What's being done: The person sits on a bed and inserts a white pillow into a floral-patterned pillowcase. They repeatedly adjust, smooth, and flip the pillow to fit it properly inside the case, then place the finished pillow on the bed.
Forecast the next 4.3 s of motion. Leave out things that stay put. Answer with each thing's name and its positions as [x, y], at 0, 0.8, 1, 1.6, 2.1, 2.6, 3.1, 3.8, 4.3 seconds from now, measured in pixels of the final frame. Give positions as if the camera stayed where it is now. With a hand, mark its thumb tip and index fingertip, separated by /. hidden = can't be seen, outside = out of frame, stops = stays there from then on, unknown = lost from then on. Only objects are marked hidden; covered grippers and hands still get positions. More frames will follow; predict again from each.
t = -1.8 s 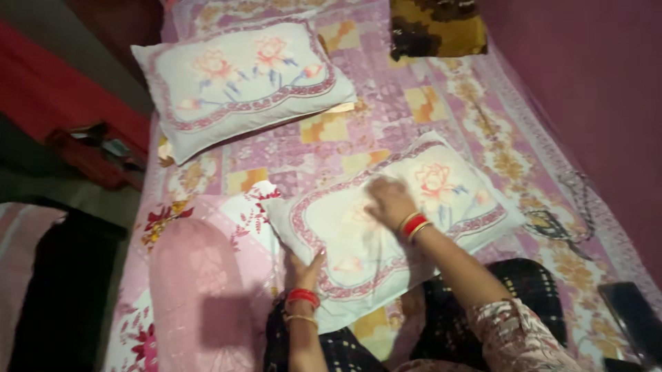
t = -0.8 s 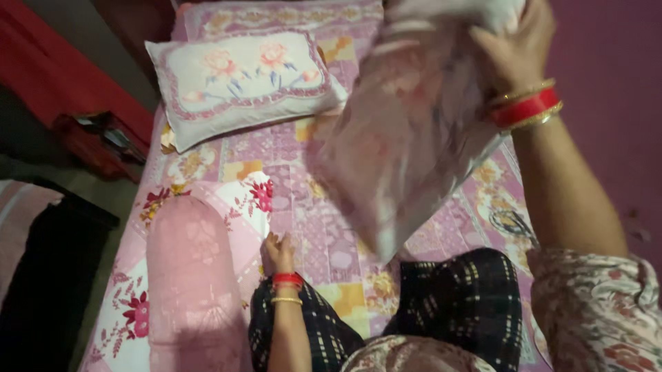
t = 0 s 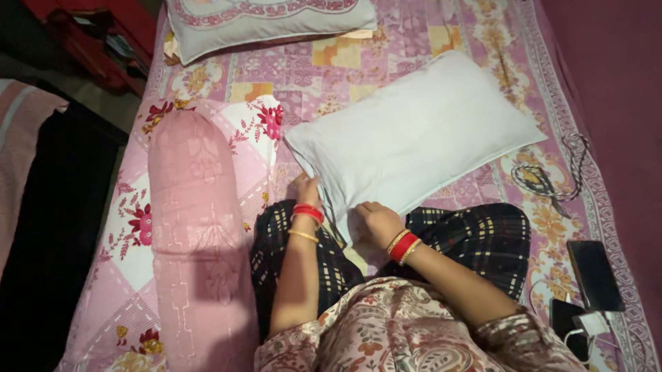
pillow in white floral pillowcase: [409, 145] [417, 135] [414, 133] [413, 139] [423, 128] [410, 141] [413, 147] [418, 149] [401, 161]
left hand: [319, 174]/[309, 170] [348, 182]/[344, 159] [338, 182]/[317, 167] [352, 211]/[348, 210] [381, 221]/[379, 222] [320, 191]/[339, 186] [321, 184]/[337, 172] [337, 180]/[320, 174] [242, 179]/[260, 163]
right hand: [363, 221]/[356, 209] [344, 196]/[343, 189] [382, 203]/[377, 191] [381, 224]/[378, 194] [414, 160]/[411, 164] [365, 183]/[360, 177] [364, 205]/[377, 170] [386, 222]/[387, 214] [339, 274]/[330, 265]

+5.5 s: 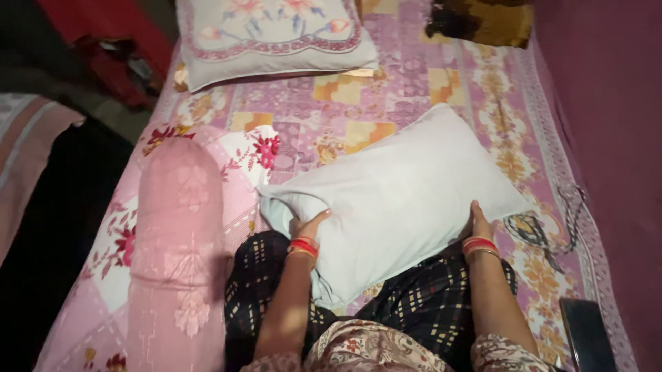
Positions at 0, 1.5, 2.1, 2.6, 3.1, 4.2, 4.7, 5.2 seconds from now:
pillow in white floral pillowcase: [391, 205] [339, 188] [339, 190] [338, 182] [347, 195] [388, 218] [373, 206] [358, 206]
left hand: [330, 214]/[299, 219] [315, 172]/[300, 145] [366, 150]/[352, 125] [358, 140]/[344, 117] [345, 166]/[324, 129] [384, 231]/[373, 178] [385, 184]/[385, 162] [385, 183]/[390, 164]
right hand: [475, 197]/[473, 207] [426, 166]/[427, 164] [401, 153]/[394, 145] [368, 148]/[375, 134] [375, 190]/[377, 173] [424, 205]/[433, 169] [435, 183]/[438, 148] [404, 192]/[406, 167]

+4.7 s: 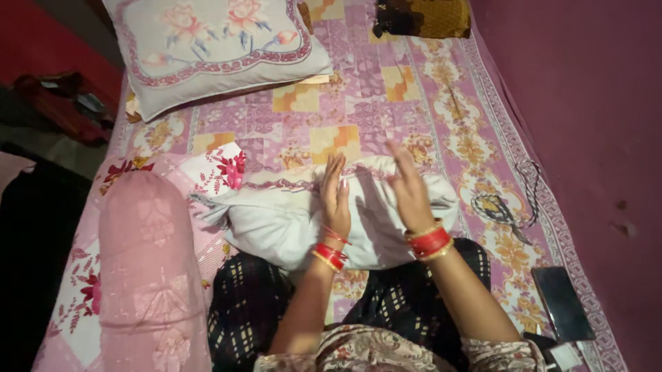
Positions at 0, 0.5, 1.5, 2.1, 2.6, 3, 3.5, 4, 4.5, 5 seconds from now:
pillow in white floral pillowcase: [336, 212] [324, 213] [326, 207] [329, 217] [331, 214] [330, 213] [332, 220] [337, 223] [353, 221] [359, 202]
left hand: [346, 188]/[343, 166] [344, 187]/[347, 168] [374, 197]/[376, 178] [329, 190]/[324, 178] [296, 190]/[293, 167] [279, 186]/[283, 166] [271, 190]/[270, 185] [284, 233]/[269, 191] [298, 209]/[291, 169] [285, 239]/[277, 205]
right hand: [391, 181]/[389, 146] [368, 193]/[367, 167] [440, 171]/[433, 139] [385, 176]/[380, 150] [346, 192]/[344, 172] [314, 195]/[313, 165] [295, 222]/[295, 199] [386, 250]/[400, 188] [429, 188]/[427, 171] [435, 210]/[438, 190]

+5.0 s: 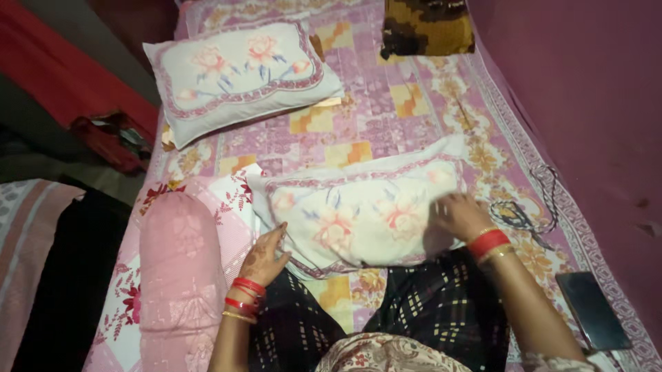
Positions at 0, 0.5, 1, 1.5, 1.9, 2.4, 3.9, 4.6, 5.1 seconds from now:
pillow in white floral pillowcase: [360, 215] [348, 214] [344, 199] [351, 186] [354, 201] [354, 226] [363, 194] [351, 174] [350, 190]
left hand: [290, 251]/[283, 219] [314, 232]/[309, 211] [345, 199]/[337, 176] [340, 155]/[331, 144] [341, 182]/[332, 167] [345, 233]/[337, 225] [348, 212]/[333, 170] [355, 180]/[340, 158] [356, 230]/[341, 201]
right hand: [434, 221]/[436, 202] [342, 217]/[345, 191] [345, 197]/[344, 174] [341, 154]/[345, 142] [342, 175]/[352, 177] [348, 235]/[355, 237] [383, 217]/[387, 185] [369, 166]/[374, 149] [373, 209]/[383, 194]

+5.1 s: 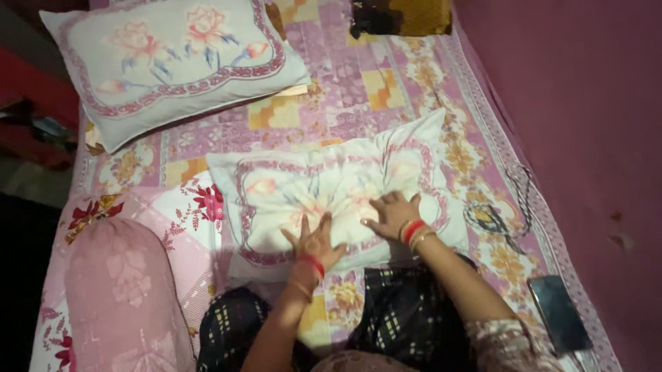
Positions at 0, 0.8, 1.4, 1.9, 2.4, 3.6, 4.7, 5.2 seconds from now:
pillow in white floral pillowcase: [336, 202] [342, 188] [338, 193] [337, 201] [340, 197] [344, 201] [338, 200] [345, 204]
left hand: [346, 247]/[327, 213] [388, 216]/[367, 183] [381, 241]/[367, 203] [347, 264]/[333, 229] [286, 237]/[259, 215] [256, 232]/[234, 230] [237, 228]/[234, 231] [273, 250]/[230, 238]
right hand: [363, 223]/[372, 203] [389, 212]/[398, 184] [388, 214]/[399, 204] [404, 169]/[407, 160] [351, 168]/[357, 145] [257, 185]/[260, 162] [260, 267]/[252, 230] [335, 270]/[328, 232]

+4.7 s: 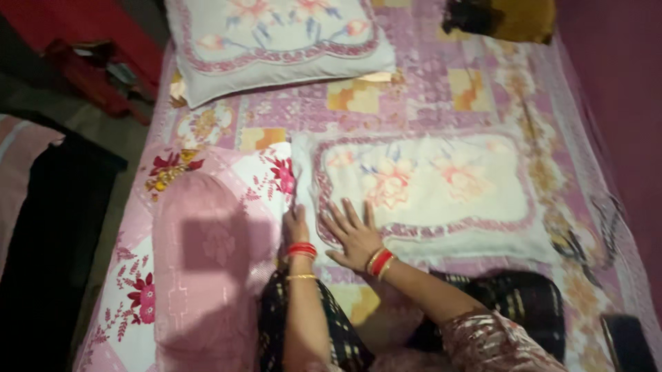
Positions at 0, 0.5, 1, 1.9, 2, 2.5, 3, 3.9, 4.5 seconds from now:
pillow in white floral pillowcase: [416, 194] [425, 200] [427, 201] [437, 199] [438, 199] [441, 203] [435, 199] [424, 199] [424, 202]
left hand: [303, 205]/[296, 207] [338, 233]/[295, 214] [383, 234]/[357, 206] [443, 237]/[422, 204] [465, 230]/[446, 193] [478, 230]/[467, 191] [395, 205]/[390, 183] [395, 158]/[373, 142] [409, 155]/[393, 140]
right hand: [331, 248]/[328, 210] [408, 266]/[410, 226] [499, 233]/[534, 208] [496, 211]/[521, 196] [495, 209]/[520, 194] [493, 205]/[522, 184] [468, 209]/[480, 184] [464, 210]/[474, 186] [463, 212]/[473, 187]

